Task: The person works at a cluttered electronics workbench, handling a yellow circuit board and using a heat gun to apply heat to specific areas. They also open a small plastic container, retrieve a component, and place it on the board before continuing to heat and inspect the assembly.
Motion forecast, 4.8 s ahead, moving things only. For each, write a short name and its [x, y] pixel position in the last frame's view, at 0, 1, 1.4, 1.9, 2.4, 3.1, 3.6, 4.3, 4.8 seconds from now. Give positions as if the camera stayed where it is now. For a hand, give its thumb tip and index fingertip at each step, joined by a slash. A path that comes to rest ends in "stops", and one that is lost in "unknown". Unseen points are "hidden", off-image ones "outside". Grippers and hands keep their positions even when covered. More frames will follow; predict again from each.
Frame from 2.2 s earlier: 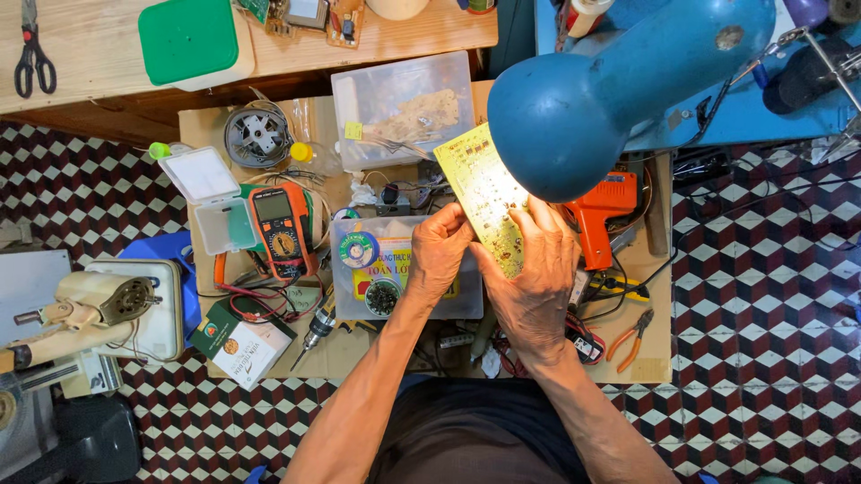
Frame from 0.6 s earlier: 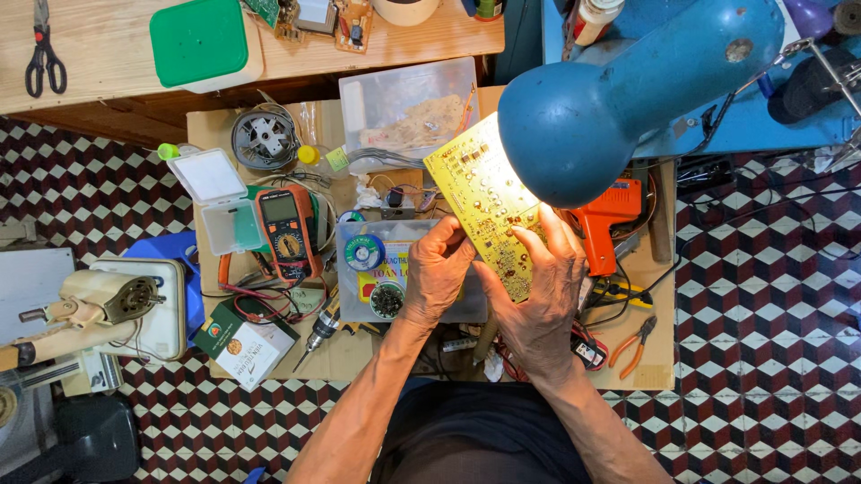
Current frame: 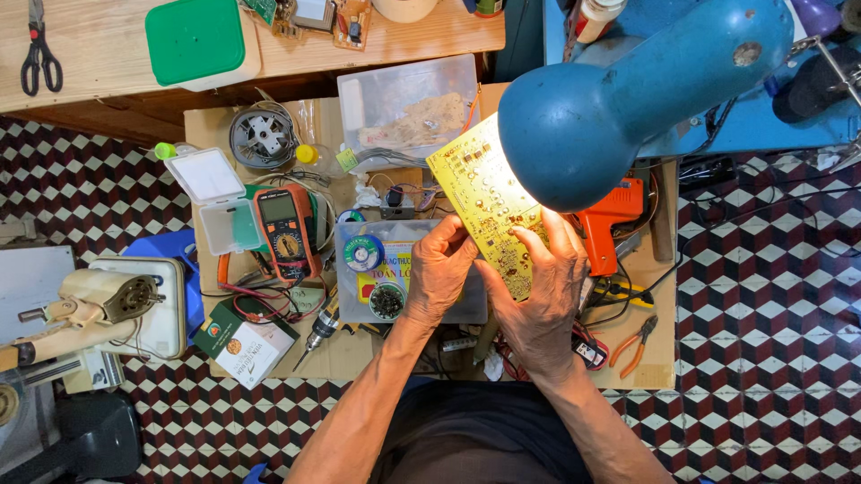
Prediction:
yellow circuit board: [495, 204] [498, 202] [499, 201] [503, 201] [504, 196] [498, 181] [500, 185] [500, 192] [494, 197]
left hand: [484, 234]/[486, 222] [488, 230]/[490, 220] [488, 227]/[492, 219] [490, 223]/[495, 216] [488, 215]/[495, 205] [481, 209]/[489, 197] [482, 213]/[488, 203] [483, 218]/[488, 209] [493, 224]/[492, 211]
right hand: [481, 263]/[522, 228] [485, 257]/[530, 223] [488, 255]/[530, 220] [486, 253]/[533, 217] [493, 245]/[533, 211] [484, 241]/[526, 205] [484, 245]/[526, 210] [489, 251]/[501, 217] [512, 248]/[507, 216]

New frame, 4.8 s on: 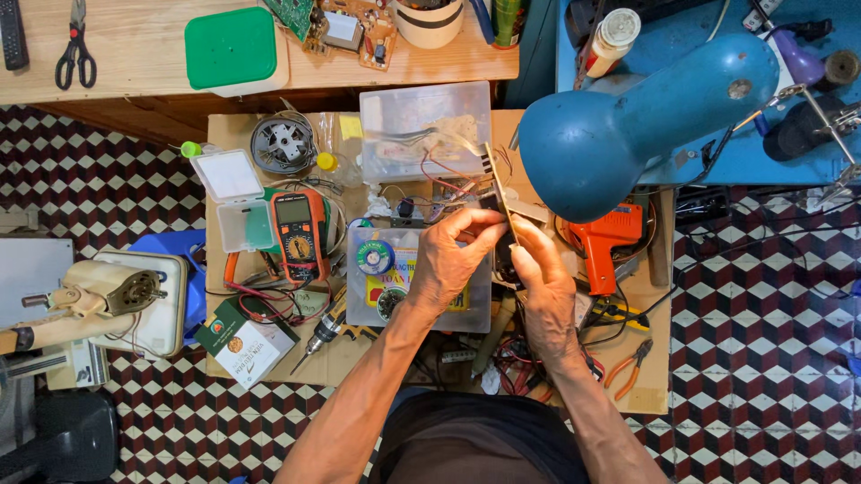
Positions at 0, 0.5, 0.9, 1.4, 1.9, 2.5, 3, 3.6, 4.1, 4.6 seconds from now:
yellow circuit board: [503, 204] [509, 211] [511, 213] [508, 211] [509, 209] [506, 206] [505, 204] [500, 206] [475, 223] [452, 235]
left hand: [500, 229]/[500, 218] [503, 232]/[502, 218] [509, 236]/[508, 216] [518, 242]/[512, 203] [506, 233]/[504, 218] [494, 229]/[489, 220] [490, 228]/[490, 220] [486, 232]/[487, 223] [463, 242]/[465, 238] [439, 258]/[439, 254]
right hand: [518, 253]/[514, 223] [537, 248]/[520, 225] [539, 247]/[518, 219] [543, 244]/[522, 218] [536, 247]/[516, 222] [495, 260]/[518, 227] [488, 260]/[522, 230] [483, 264]/[517, 232] [462, 277]/[494, 243] [468, 278]/[494, 241]

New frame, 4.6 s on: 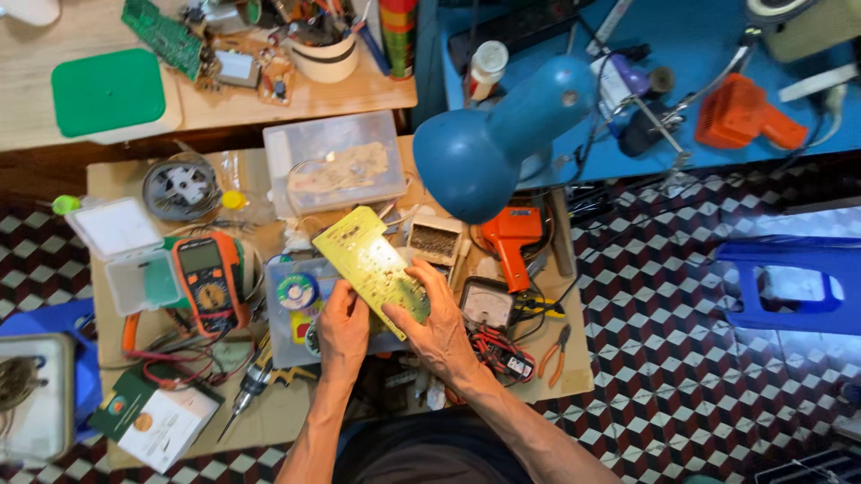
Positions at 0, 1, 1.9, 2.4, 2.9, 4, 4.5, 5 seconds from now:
orange soldering heat gun: [511, 233] [513, 228] [479, 250] [477, 256] [478, 258] [482, 259] [484, 257] [515, 293]
right hand: [394, 308]/[415, 269] [501, 262]/[519, 251] [460, 278]/[466, 288] [456, 283]/[465, 296] [457, 285]/[463, 296] [458, 283]/[463, 296] [460, 283]/[465, 294] [478, 316]/[482, 300]

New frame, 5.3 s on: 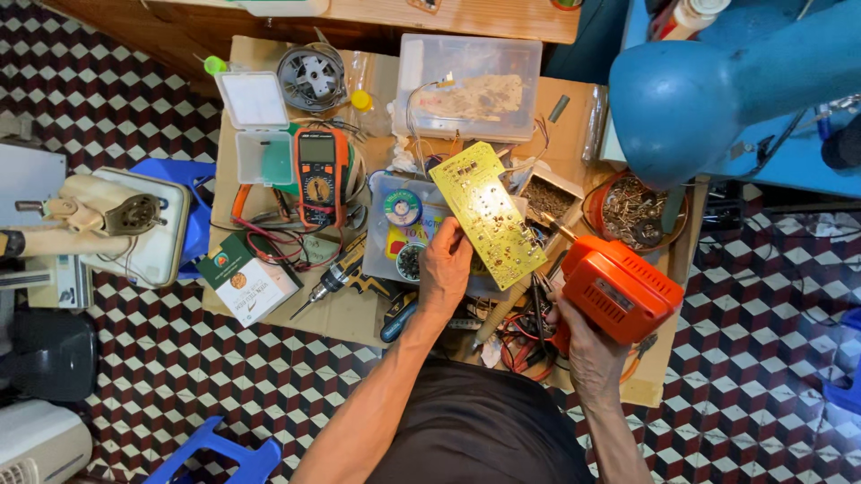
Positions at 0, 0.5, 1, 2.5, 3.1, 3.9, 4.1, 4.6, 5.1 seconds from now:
orange soldering heat gun: [618, 289] [582, 296] [577, 297] stops
right hand: [560, 301]/[561, 291] [533, 314]/[535, 303] [530, 313]/[531, 306] stops

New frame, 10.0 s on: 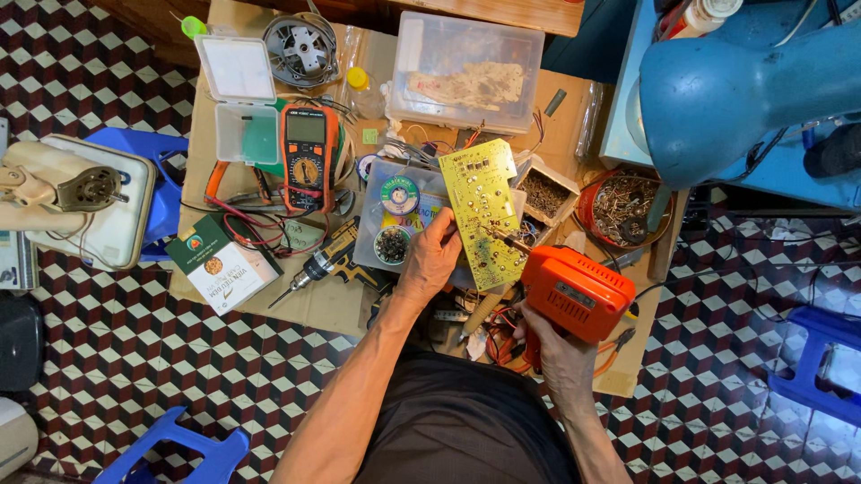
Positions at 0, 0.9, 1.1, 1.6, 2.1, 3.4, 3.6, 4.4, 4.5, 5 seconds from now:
yellow circuit board: [484, 214] [483, 215] [482, 214] [481, 216] [482, 217] [554, 174] [565, 162] [573, 151] stops
orange soldering heat gun: [576, 293] [573, 292] [571, 294] [606, 304] [623, 246] [646, 225] stops
left hand: [468, 228]/[464, 225] [469, 229]/[465, 224] [469, 229]/[465, 225] [464, 229]/[466, 224] [464, 229]/[468, 223] [523, 197]/[530, 193] [537, 185]/[544, 178] [540, 176]/[549, 167] [541, 175]/[550, 166] [539, 182]/[550, 178]
right hand: [528, 311]/[528, 301] [525, 312]/[526, 303] [524, 316]/[527, 304] [563, 306]/[561, 296] [611, 247]/[594, 257] [534, 243]/[599, 183] [549, 230]/[620, 171] [557, 213]/[630, 158] [555, 215]/[627, 159] [548, 215]/[621, 159]

